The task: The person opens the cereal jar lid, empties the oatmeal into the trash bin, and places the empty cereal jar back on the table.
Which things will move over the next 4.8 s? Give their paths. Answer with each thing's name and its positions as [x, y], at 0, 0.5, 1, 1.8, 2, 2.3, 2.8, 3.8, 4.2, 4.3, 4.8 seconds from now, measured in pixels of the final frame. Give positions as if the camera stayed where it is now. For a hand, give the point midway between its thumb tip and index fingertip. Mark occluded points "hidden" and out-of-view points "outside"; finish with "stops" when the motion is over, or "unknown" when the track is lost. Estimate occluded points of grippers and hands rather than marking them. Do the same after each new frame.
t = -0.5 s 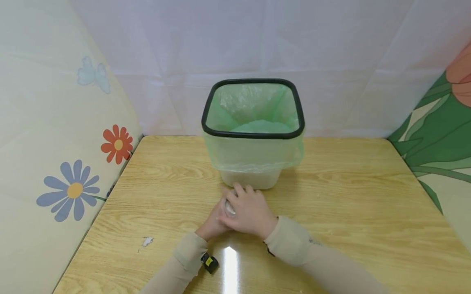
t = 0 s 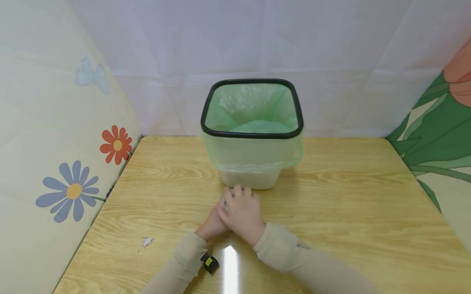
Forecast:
clear round jar lid: [230, 204] [229, 206] [231, 207] [235, 203] [241, 203] [249, 202] [257, 202] [266, 205] [268, 206] stops
right hand: [232, 198] [233, 202] [234, 206] [237, 202] [242, 201] [248, 200] [255, 199] [266, 204] [268, 208] stops

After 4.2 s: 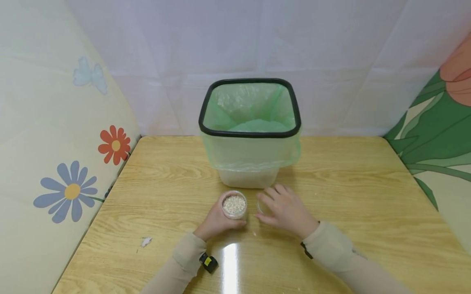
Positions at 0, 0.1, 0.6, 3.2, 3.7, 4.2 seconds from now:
clear round jar lid: [266, 205] [266, 205] [267, 208] [269, 220] stops
right hand: [267, 207] [267, 207] [268, 209] [270, 222] [270, 226] [272, 219]

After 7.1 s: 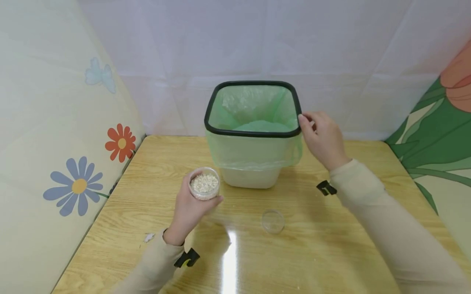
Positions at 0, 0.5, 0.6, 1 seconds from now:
clear jar of oatmeal: [205, 188] [197, 175] [195, 173] [193, 163]
left hand: [221, 185] [212, 172] [211, 169] [208, 160]
right hand: [311, 116] [306, 103] [306, 101] unknown

